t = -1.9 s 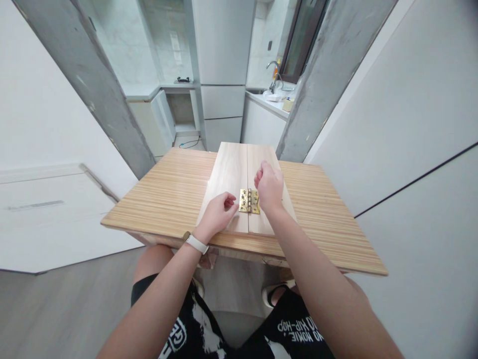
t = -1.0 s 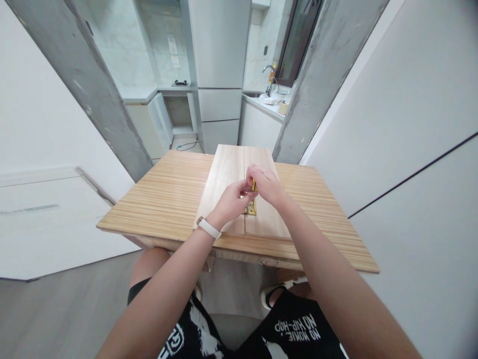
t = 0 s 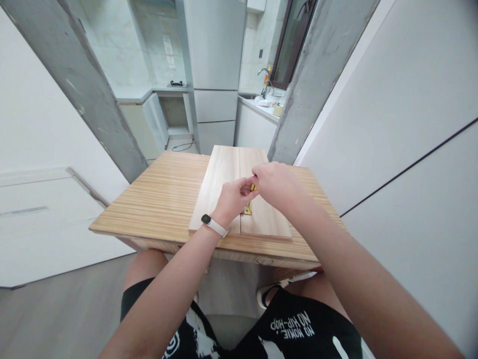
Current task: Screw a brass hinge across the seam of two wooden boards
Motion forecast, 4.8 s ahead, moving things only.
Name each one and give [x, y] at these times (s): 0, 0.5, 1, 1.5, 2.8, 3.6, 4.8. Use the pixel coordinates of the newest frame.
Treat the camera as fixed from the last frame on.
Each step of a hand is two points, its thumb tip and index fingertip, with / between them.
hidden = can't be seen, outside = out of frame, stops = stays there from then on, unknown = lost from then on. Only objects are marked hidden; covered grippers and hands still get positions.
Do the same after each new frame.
right hand: [254, 177]/[258, 184] [261, 180]/[254, 184] [250, 179]/[251, 177] [250, 175]/[254, 183] [251, 172]/[257, 178] [258, 185]/[250, 187] [260, 182]/[250, 185]

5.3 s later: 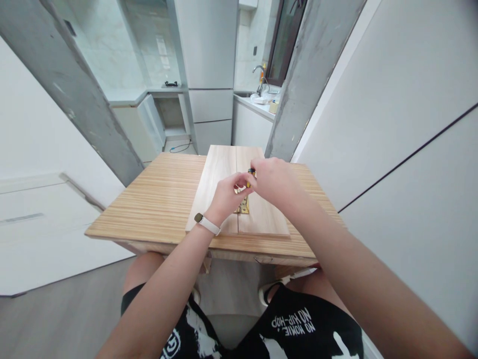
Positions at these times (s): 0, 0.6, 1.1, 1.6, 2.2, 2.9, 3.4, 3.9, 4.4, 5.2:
left hand: [251, 189]/[249, 187] [248, 191]/[251, 180] [250, 190]/[251, 186] [251, 189]/[249, 184] [248, 189]/[255, 177] [254, 189]/[254, 184] [255, 190]/[256, 180] [251, 189]/[254, 183] [252, 190]/[248, 186] [249, 188]/[253, 181]
right hand: [247, 173]/[255, 176] [254, 181]/[246, 185] [248, 179]/[242, 171] [245, 172]/[252, 178] [256, 180]/[246, 183] [249, 172]/[257, 173] [254, 173]/[254, 176] [252, 179]/[246, 175] [248, 171]/[253, 177] [253, 179]/[243, 177]

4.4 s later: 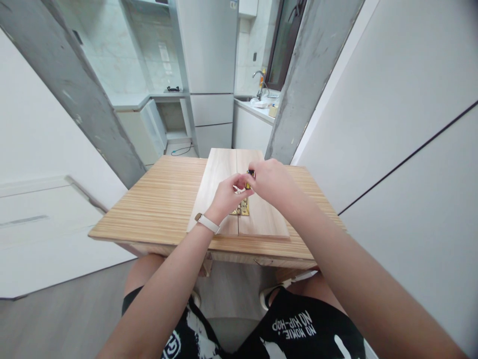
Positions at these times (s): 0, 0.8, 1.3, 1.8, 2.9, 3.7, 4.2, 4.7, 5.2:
left hand: [251, 192]/[247, 188] [249, 190]/[252, 183] [251, 189]/[246, 187] [248, 190]/[251, 178] [250, 191]/[246, 188] [250, 189]/[249, 188] [249, 191]/[252, 180] [247, 189]/[248, 187] [251, 192]/[252, 186]
right hand: [247, 173]/[252, 179] [252, 181]/[242, 179] [242, 174]/[254, 176] [251, 175]/[251, 183] [245, 176]/[250, 181] [245, 178]/[248, 173] [251, 181]/[246, 182] [246, 181]/[241, 175] [245, 177]/[249, 183]

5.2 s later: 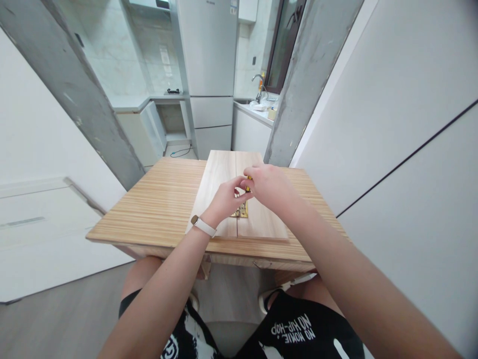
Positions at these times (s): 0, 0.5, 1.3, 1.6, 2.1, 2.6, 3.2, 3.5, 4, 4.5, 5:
yellow and black screwdriver: [248, 187] [247, 187] [248, 186] [249, 183] [249, 186] [250, 187] [250, 186] [249, 188] [248, 190] [279, 172] [316, 199]
small metal screw: hidden hidden hidden hidden hidden hidden hidden hidden hidden [251, 202] [264, 199]
left hand: [250, 194]/[252, 189] [247, 193]/[251, 189] [249, 193]/[252, 186] [249, 192]/[247, 191] [250, 193]/[253, 185] [253, 194]/[253, 184] [251, 194]/[253, 184] [246, 204]/[247, 202] [243, 204]/[246, 209] [248, 200]/[252, 201] [261, 200]/[264, 202]
right hand: [245, 180]/[249, 185] [249, 185]/[241, 184] [250, 184]/[244, 185] [244, 182]/[248, 178] [253, 185]/[243, 181] [248, 182]/[247, 185] [249, 183]/[246, 180] [254, 190]/[242, 181] [256, 194]/[243, 187] [288, 174]/[281, 166] [325, 200]/[325, 192]

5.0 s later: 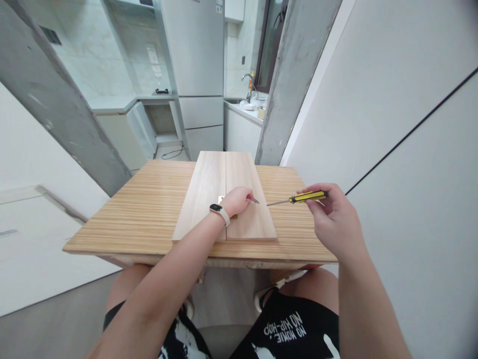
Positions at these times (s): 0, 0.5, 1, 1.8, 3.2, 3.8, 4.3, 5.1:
yellow and black screwdriver: [299, 198] [275, 192] [232, 188] [223, 189] [217, 187] [218, 189] stops
left hand: [249, 200]/[253, 202] [228, 193]/[231, 192] [208, 207]/[212, 205] [208, 207]/[212, 205] [221, 191]/[225, 183] [221, 192]/[220, 188] [221, 194]/[225, 188] [219, 194]/[218, 191]
right hand: [307, 199]/[307, 191] [282, 190]/[288, 179] [240, 161]/[237, 180] [219, 171]/[221, 186] [214, 169]/[217, 178] [213, 179]/[221, 186] [216, 186]/[214, 193] [213, 182]/[217, 189]

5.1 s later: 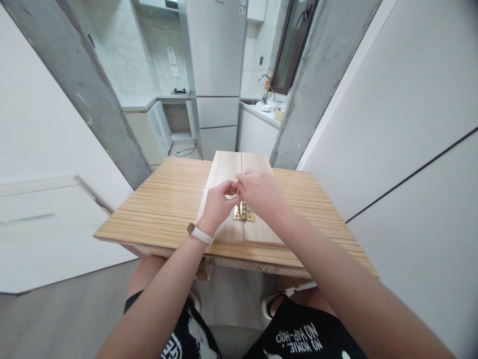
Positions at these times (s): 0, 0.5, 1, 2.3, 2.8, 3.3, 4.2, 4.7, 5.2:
right hand: [239, 183]/[241, 191] [242, 189]/[237, 195] [235, 182]/[244, 188] [238, 186]/[241, 194] [242, 191]/[232, 194] [237, 183]/[243, 177] [243, 191]/[236, 197] [237, 184]/[241, 183] [238, 190]/[236, 195]

